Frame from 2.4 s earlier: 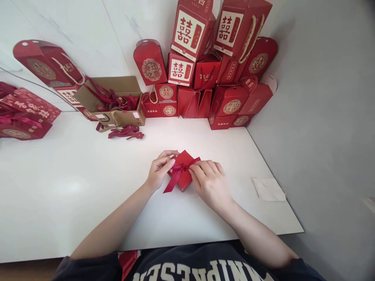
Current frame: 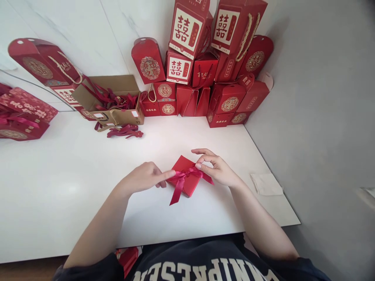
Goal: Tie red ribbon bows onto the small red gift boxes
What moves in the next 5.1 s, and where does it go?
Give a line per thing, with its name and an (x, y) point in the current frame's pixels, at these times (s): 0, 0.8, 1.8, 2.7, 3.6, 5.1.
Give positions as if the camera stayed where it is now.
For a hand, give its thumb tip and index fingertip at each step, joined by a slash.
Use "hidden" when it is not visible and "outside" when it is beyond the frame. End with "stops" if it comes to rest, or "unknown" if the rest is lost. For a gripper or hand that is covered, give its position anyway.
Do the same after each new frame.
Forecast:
small red gift box with ribbon bow: (186, 176) (191, 170) (191, 173) (187, 166) (181, 172) (180, 171)
left hand: (172, 176)/(164, 188) (183, 180)/(176, 185) (174, 165)/(172, 164) (180, 167)/(173, 178) (180, 165)/(167, 174) (186, 177)/(169, 171)
right hand: (197, 166)/(197, 170) (202, 159)/(207, 168) (212, 148)/(205, 150) (181, 193)/(171, 187) (198, 183)/(203, 191) (192, 167)/(194, 175)

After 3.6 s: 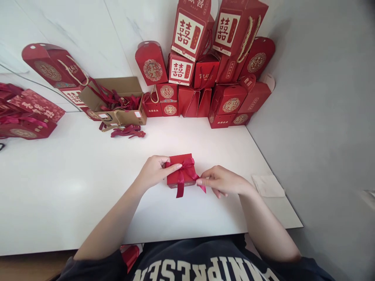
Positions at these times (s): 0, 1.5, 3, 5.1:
small red gift box with ribbon bow: (181, 171) (181, 170) (181, 171) (31, 138)
left hand: (180, 164)/(168, 173) (187, 177)/(170, 170) (184, 175)/(170, 170) unknown
right hand: (198, 182)/(203, 190) (192, 167)/(194, 174) (194, 167)/(196, 175) (187, 182)/(184, 183)

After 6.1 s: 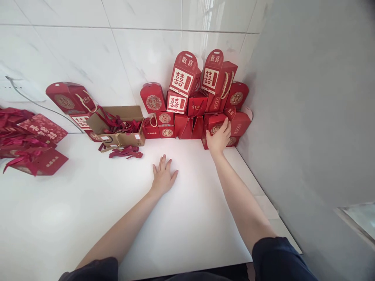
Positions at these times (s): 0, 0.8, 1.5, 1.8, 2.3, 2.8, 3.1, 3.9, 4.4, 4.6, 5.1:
small red gift box with cord handle: (216, 125) (184, 169) (184, 169) (184, 169) (184, 169) (184, 169) (184, 169) (184, 169) (184, 169) (184, 169) (188, 168)
red satin ribbon: hidden hidden hidden (117, 87) (183, 147) (195, 172) (207, 175) (214, 208) (190, 208) (189, 207) (191, 209)
left hand: (176, 171)/(171, 161) (133, 129)/(132, 128) unknown
right hand: (210, 132)/(228, 118) (205, 176)/(212, 159) (201, 176)/(202, 164) (202, 174)/(202, 164) (183, 156)/(176, 156) (203, 141)/(180, 151) (225, 129)/(205, 141) (251, 124)/(230, 129) (185, 159)/(174, 160) (194, 158)/(187, 164) (192, 172)/(196, 181)

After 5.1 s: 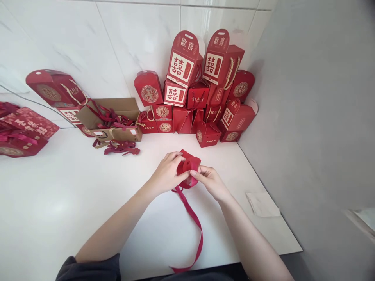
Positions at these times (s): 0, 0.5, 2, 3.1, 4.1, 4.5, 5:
small red gift box with cord handle: (187, 168) (187, 169) (187, 173) (182, 184) stops
red satin ribbon: (190, 211) (192, 213) (190, 214) (194, 213) (194, 214) (194, 205) (191, 194)
left hand: (190, 171)/(188, 165) (185, 167)/(185, 170) (187, 160)/(185, 166) (177, 165)/(183, 162) (181, 163)/(180, 169) (165, 151)/(163, 155) (163, 162)/(164, 153)
right hand: (192, 171)/(196, 180) (191, 174)/(194, 186) (198, 167)/(198, 165) (188, 174)/(184, 179) (184, 177)/(180, 179) (191, 172)/(187, 165) (201, 177)/(206, 193)

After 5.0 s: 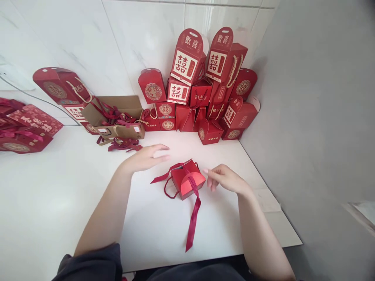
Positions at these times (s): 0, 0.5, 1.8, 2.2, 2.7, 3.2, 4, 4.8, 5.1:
small red gift box with cord handle: (187, 179) (185, 174) (182, 180) (182, 180) (182, 180) (182, 180) (186, 179) (196, 181) (198, 183)
red satin ribbon: (194, 188) (195, 185) (187, 172) (189, 169) (191, 154) (187, 136) (198, 145) (206, 145) (206, 144)
left hand: (167, 157)/(168, 149) (184, 174)/(174, 167) (153, 182)/(151, 184) (153, 166)/(166, 159) (177, 136)/(170, 120) (185, 134)/(181, 137) (180, 185)/(194, 165) (193, 187)/(203, 172) (195, 190)/(204, 183)
right hand: (204, 172)/(209, 188) (196, 176)/(198, 181) (218, 158)/(224, 165) (220, 138)/(223, 139) (202, 128)/(201, 127) (195, 132)/(191, 130) (212, 125)/(211, 130) (217, 128)/(218, 139) (212, 127)/(212, 136)

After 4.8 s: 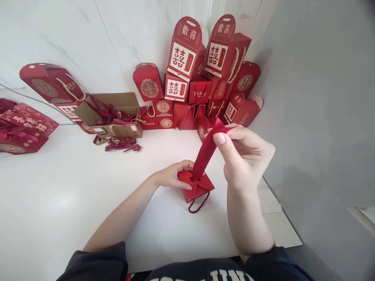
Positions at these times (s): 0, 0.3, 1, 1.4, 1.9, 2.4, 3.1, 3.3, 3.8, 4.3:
small red gift box with cord handle: (195, 184) (197, 187) (198, 188) (198, 188) (197, 187) (198, 187) (199, 189) stops
red satin ribbon: (205, 152) (204, 150) (206, 150) (206, 153) (219, 167) (219, 163) (210, 154) (212, 152) (213, 152) (215, 149)
left hand: (192, 191)/(202, 174) (194, 193)/(203, 186) (196, 189)/(198, 180) (196, 188)/(201, 176) (196, 192)/(201, 183) (195, 179)/(196, 183) (198, 193)/(206, 172) (198, 193)/(206, 178) (200, 190)/(206, 191) (200, 187)/(205, 186)
right hand: (217, 134)/(218, 145) (211, 133)/(211, 141) (214, 130)/(213, 139) (215, 134)/(216, 143) (219, 158)/(221, 161) (223, 144)/(227, 151) (219, 134)/(222, 144) (222, 132)/(222, 143) (223, 134)/(223, 143) (230, 126)/(227, 136)

